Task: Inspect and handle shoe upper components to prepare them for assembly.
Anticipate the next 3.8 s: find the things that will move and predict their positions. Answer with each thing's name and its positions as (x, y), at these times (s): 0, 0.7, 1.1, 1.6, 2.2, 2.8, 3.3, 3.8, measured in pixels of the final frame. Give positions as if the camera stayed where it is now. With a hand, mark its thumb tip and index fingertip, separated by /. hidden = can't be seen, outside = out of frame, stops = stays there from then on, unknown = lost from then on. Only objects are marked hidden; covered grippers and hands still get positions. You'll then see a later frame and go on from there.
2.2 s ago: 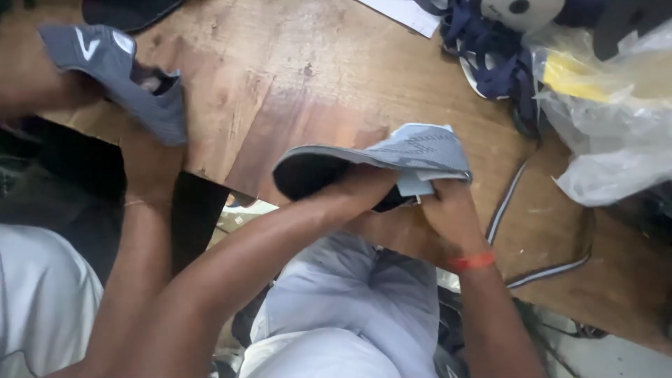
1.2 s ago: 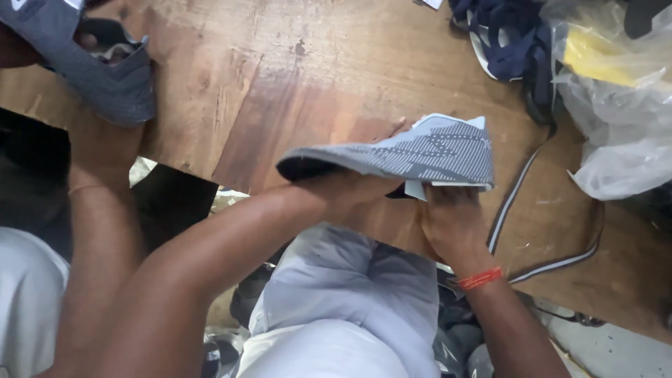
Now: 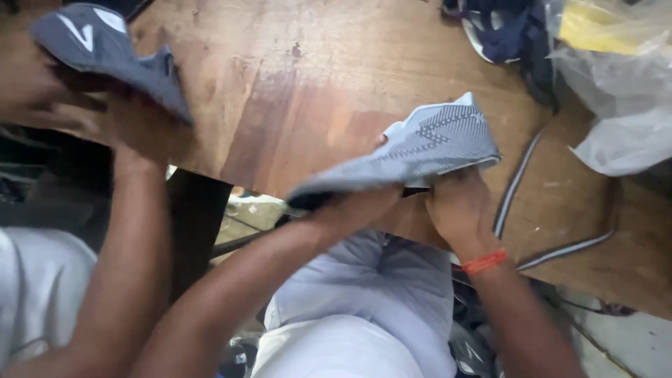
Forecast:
gray patterned knit shoe upper: (410, 155) (360, 164) (443, 121) (452, 152) (455, 147) (465, 145) (462, 149) (462, 152)
left hand: (395, 168)/(404, 148) (412, 208)/(421, 183) (428, 154)/(405, 115) (409, 199)/(429, 139) (399, 156)/(414, 140) (398, 163)/(409, 141) (407, 170)/(417, 156) (404, 173)/(424, 152)
right hand: (427, 194)/(429, 165) (404, 135)/(407, 88) (415, 204)/(418, 201) (437, 150)/(437, 132) (402, 150)/(420, 125) (453, 149)/(451, 135) (448, 149)/(452, 132) (459, 157)/(458, 144)

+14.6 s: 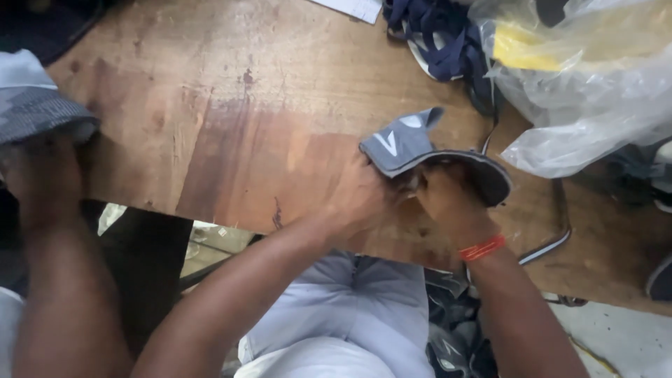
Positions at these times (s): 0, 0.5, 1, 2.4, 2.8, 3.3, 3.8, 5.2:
gray shoe upper with white logo: (422, 152) (421, 126) (406, 155) (414, 183) (413, 165) (423, 166) (419, 174) (389, 167)
left hand: (411, 194)/(417, 164) (391, 141)/(402, 126) (395, 196)/(396, 180) (397, 198)/(420, 177) (379, 225)/(378, 225) (388, 230)/(385, 225) (400, 271)/(397, 263) (397, 174)/(409, 133)
right hand: (414, 185)/(413, 170) (417, 195)/(407, 173) (411, 194)/(409, 156) (411, 214)/(414, 169) (404, 212)/(414, 175) (420, 215)/(418, 187) (385, 193)/(386, 163) (410, 188)/(410, 177)

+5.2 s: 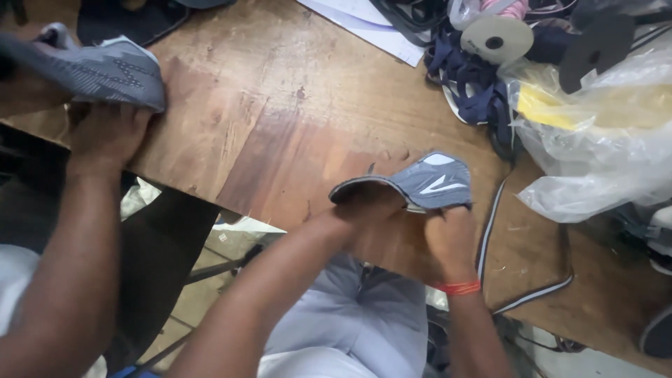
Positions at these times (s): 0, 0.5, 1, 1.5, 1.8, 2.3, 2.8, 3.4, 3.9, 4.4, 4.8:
gray shoe upper with white logo: (415, 184) (408, 173) (411, 168) (415, 175) (415, 168) (416, 188) (422, 180) (397, 174) (440, 191) (433, 187) (436, 195)
left hand: (422, 192)/(439, 156) (407, 189)/(421, 170) (416, 185)/(425, 163) (403, 195)/(411, 159) (405, 194)/(414, 175) (398, 215)/(411, 186) (399, 231)/(404, 216) (405, 196)/(401, 183) (391, 201)/(400, 179) (399, 197)/(405, 185) (395, 196)/(405, 176)
right hand: (432, 206)/(433, 197) (425, 207)/(425, 191) (423, 203)/(423, 191) (398, 235)/(418, 195) (385, 226)/(406, 187) (416, 208)/(417, 190) (413, 222)/(404, 193) (423, 206)/(418, 206) (397, 212)/(406, 179) (417, 187)/(420, 175) (401, 198)/(414, 170)

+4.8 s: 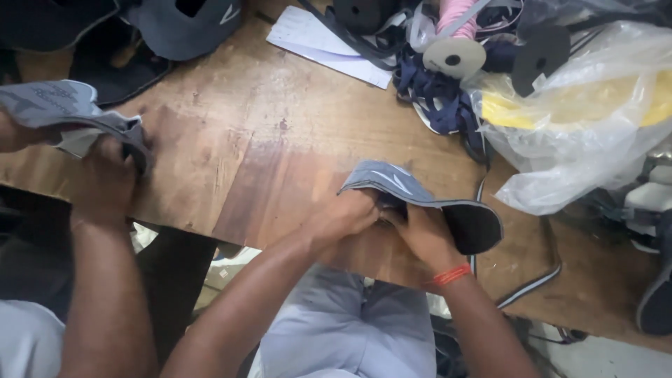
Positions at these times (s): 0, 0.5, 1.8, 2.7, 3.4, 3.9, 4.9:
gray shoe upper with white logo: (418, 200) (418, 193) (427, 197) (433, 197) (436, 200) (429, 193) (426, 196)
left hand: (380, 205)/(388, 186) (376, 209)/(385, 188) (407, 240)/(406, 198) (412, 249)/(402, 199) (407, 274)/(395, 244) (404, 269)/(396, 234) (395, 225)/(386, 212)
right hand: (385, 207)/(394, 179) (406, 189)/(410, 175) (420, 221)/(418, 188) (429, 217)/(429, 204) (399, 218)/(394, 199) (403, 218)/(384, 200) (388, 229)/(382, 203)

